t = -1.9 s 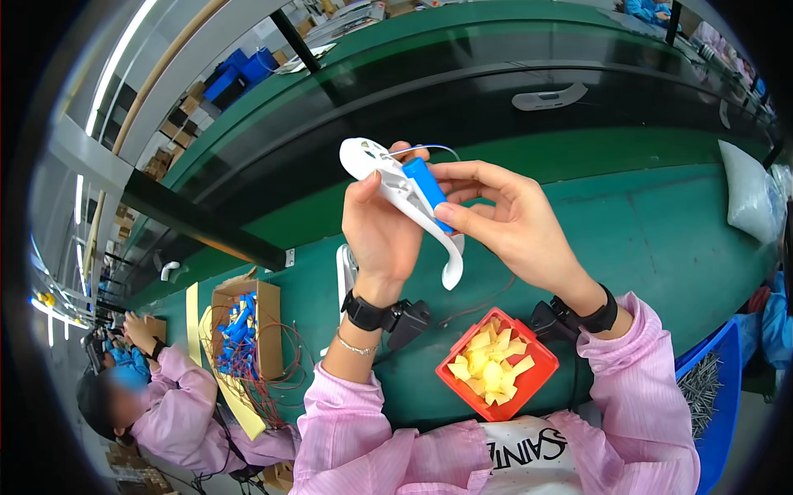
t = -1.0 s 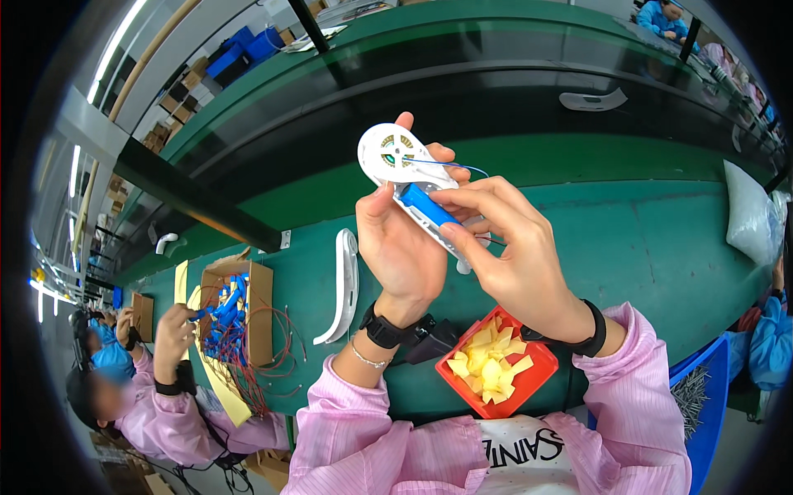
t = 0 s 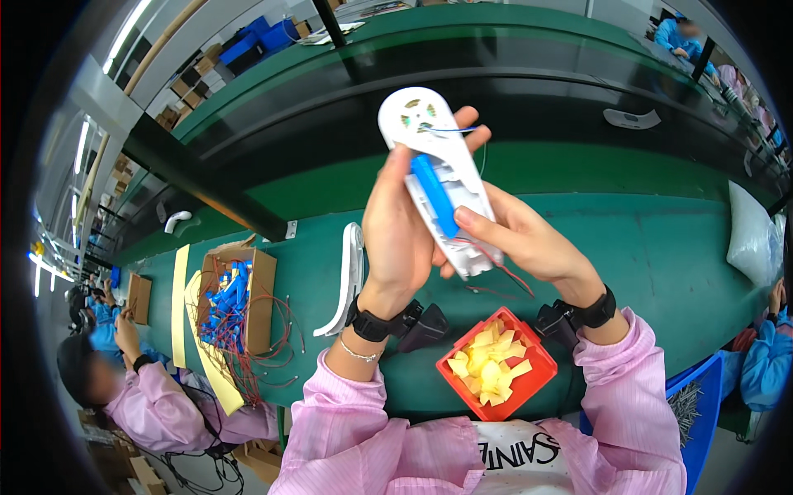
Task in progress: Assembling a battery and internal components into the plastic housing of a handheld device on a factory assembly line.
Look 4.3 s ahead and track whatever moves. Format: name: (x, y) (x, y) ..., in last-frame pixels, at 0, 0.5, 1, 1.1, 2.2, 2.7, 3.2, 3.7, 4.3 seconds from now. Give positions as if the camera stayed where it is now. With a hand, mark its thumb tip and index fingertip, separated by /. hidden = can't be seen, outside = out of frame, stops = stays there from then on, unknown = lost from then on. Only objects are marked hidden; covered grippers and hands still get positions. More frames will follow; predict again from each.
white plastic housing: (440, 176) (456, 164) (330, 165) stops
blue wired battery: (435, 196) (448, 179) hidden hidden hidden hidden hidden hidden hidden
blue wired battery: hidden hidden hidden hidden (379, 201) (472, 170) (463, 182) (456, 183) (470, 172)
left hand: (392, 144)/(438, 114) (455, 162)/(454, 153) (378, 133)/(389, 135) (356, 172)/(368, 178) (376, 205)/(358, 187) (456, 185)/(450, 169) (444, 182)/(439, 174) (443, 189)/(434, 183) (433, 166)/(446, 169)
right hand: (457, 215)/(445, 207) (464, 191)/(448, 189) (523, 152)/(503, 138) (534, 154)/(513, 145) (468, 209)/(455, 165) (471, 201)/(465, 153) (469, 202)/(456, 149) (469, 209)/(452, 153) (480, 188)/(464, 151)

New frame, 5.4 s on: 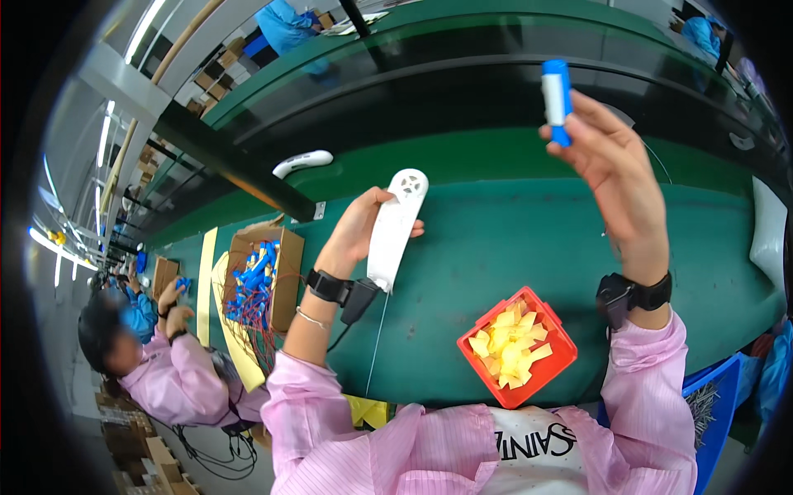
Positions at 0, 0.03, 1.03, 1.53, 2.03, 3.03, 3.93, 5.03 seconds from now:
white plastic housing: (395, 229) (401, 227) (458, 146) (477, 130) (493, 98) (597, 84) stops
blue wired battery: (558, 103) (547, 109) (460, 172) (476, 147) (488, 99) hidden hidden hidden
white plastic housing: (302, 161) (302, 161) (302, 161) (302, 161) (302, 161) (478, 150) (748, 131) (502, 239)
white plastic housing: hidden hidden (272, 144) (272, 144) (272, 144) (272, 144) (339, 121) (357, 285)
left hand: (391, 196)/(411, 197) (395, 185)/(420, 185) (406, 126)/(451, 107) (474, 135)/(454, 102) (475, 84)/(478, 84) (470, 192)/(460, 170) (364, 120)/(342, 134) (287, 269)/(284, 264)
right hand: (578, 123)/(556, 94) (567, 131)/(545, 101) (481, 211)/(480, 179) (494, 172)/(488, 162) (577, 120)/(593, 73) (548, 169)/(556, 160) (749, 127)/(691, 88) (506, 242)/(494, 188)

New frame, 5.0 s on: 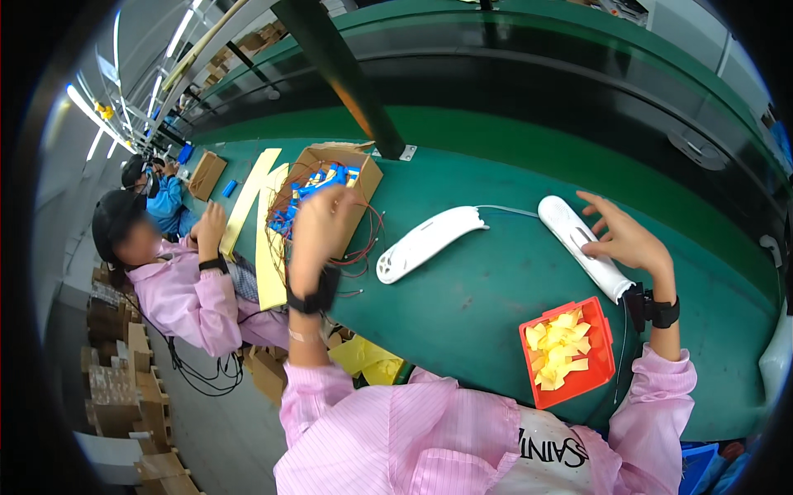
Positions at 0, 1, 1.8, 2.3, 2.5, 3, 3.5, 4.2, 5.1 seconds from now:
white plastic housing: (582, 245) (583, 245) (583, 245) (583, 245) (583, 245) (583, 245) (583, 245) (592, 234) (593, 223)
blue wired battery: hidden (388, 117) (621, 177) (612, 174) (609, 179) (739, 163) (776, 187) (771, 185) (759, 181)
yellow tape backing: hidden hidden hidden hidden (600, 169) (589, 263) hidden hidden hidden
left hand: (355, 200)/(350, 195) (392, 130)/(378, 109) (606, 175)/(606, 166) (597, 172)/(594, 166) (596, 167)/(590, 164) (584, 254)/(582, 253) (571, 314)/(570, 305) (569, 210)/(576, 200) (592, 189)/(576, 183)
right hand: (581, 250)/(583, 196) (679, 215)/(676, 160) (619, 189)/(617, 155) (605, 197)/(615, 149) (604, 197)/(608, 152) (746, 177)/(737, 143) unknown

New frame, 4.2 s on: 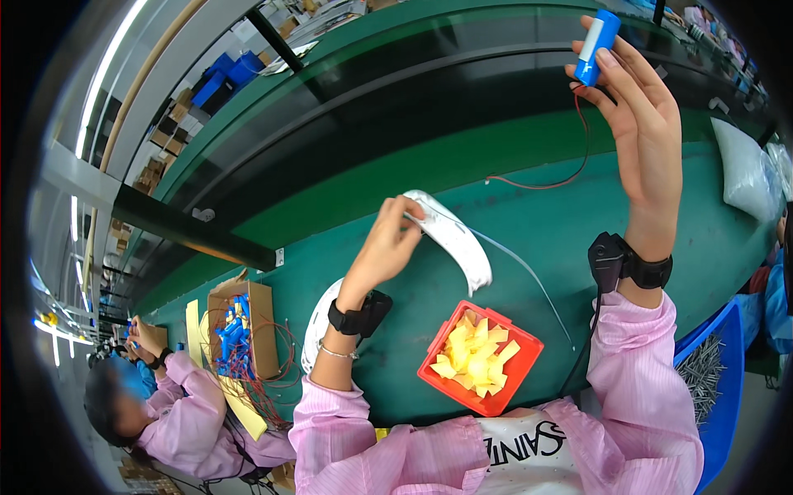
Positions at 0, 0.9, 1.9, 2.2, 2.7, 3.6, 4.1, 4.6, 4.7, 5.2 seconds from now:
white plastic housing: (451, 235) (458, 217) (377, 175) (375, 180) (370, 188) (392, 160) (307, 185) stops
blue wired battery: (596, 48) (569, 60) (405, 195) (393, 193) (388, 204) (404, 164) hidden hidden hidden hidden
blue wired battery: hidden hidden (289, 319) (289, 319) (289, 319) (289, 319) (289, 319) (283, 311) (269, 290) (385, 187)
left hand: (418, 228)/(420, 214) (439, 188)/(427, 189) (353, 132)/(372, 119) (323, 147)/(376, 120) (320, 161)/(369, 130) (395, 147)/(378, 127) (399, 145)/(412, 141) (297, 312)/(286, 304) (293, 290)/(280, 281) (407, 195)/(386, 168)
right hand: (614, 59)/(592, 30) (584, 70)/(562, 37) (412, 204)/(399, 180) (412, 208)/(405, 174) (411, 218)/(407, 201) (419, 186)/(426, 168) (463, 136)/(452, 102) (445, 160)/(431, 154) (438, 165)/(425, 158) (420, 185)/(394, 150)

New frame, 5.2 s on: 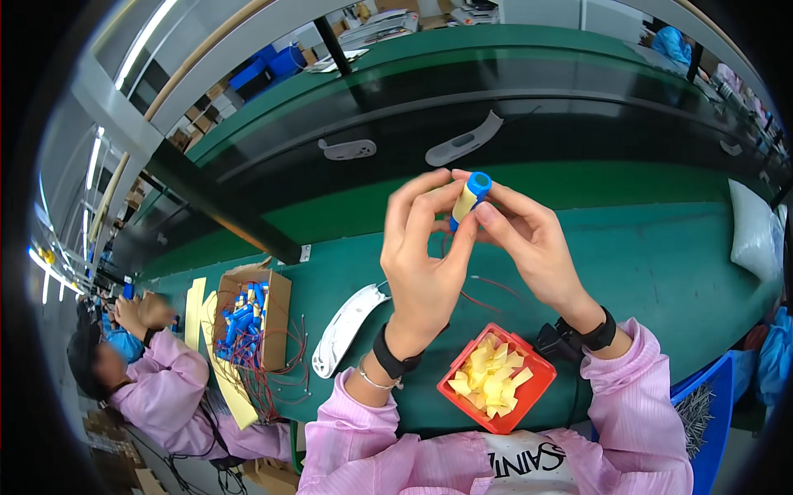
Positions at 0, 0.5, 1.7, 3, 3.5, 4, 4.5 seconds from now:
blue wired battery: (468, 200) (476, 195) (618, 115) (613, 117) (482, 192) (466, 195) (468, 213)
white plastic housing: (348, 150) (348, 150) (348, 150) (454, 146) (466, 180) (462, 180) (481, 200)
left hand: (469, 213)/(458, 185) (455, 204)/(450, 192) (483, 355)/(494, 346) (450, 135)/(445, 129) (423, 148)/(481, 154) (429, 183)/(477, 167) (428, 178)/(481, 176)
right hand: (487, 206)/(465, 171) (476, 217)/(470, 175) (628, 119)/(609, 97) (609, 130)/(592, 110) (488, 208)/(485, 182) (478, 218)/(482, 195) (489, 200)/(502, 160)

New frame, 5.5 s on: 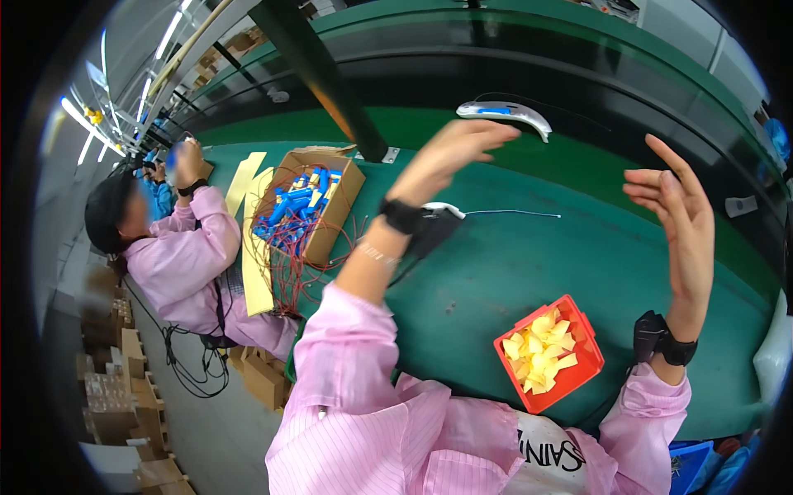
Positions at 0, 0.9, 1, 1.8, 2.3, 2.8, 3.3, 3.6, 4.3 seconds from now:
white plastic housing: (444, 209) (444, 209) (444, 209) (444, 209) (444, 209) (444, 209) (444, 209) (444, 209) (414, 243)
blue wired battery: hidden (547, 178) (582, 176) (601, 184) (603, 181) (598, 182) (602, 180) (631, 166) (684, 153)
yellow tape backing: hidden (541, 181) (576, 178) hidden hidden hidden (593, 173) (553, 172) hidden
left hand: (493, 122)/(501, 130) (544, 194)/(536, 170) (575, 192)/(569, 168) (588, 179)/(589, 170) (587, 173)/(585, 163) (584, 178)/(579, 170) (594, 174)/(588, 167) (549, 170)/(548, 169) (391, 266)/(377, 250)
right hand: (667, 173)/(650, 141) (577, 207)/(564, 170) (588, 195)/(574, 153) (603, 194)/(603, 149) (605, 190)/(606, 145) (599, 195)/(601, 153) (606, 189)/(600, 155) (644, 186)/(627, 157) (693, 172)/(679, 144)

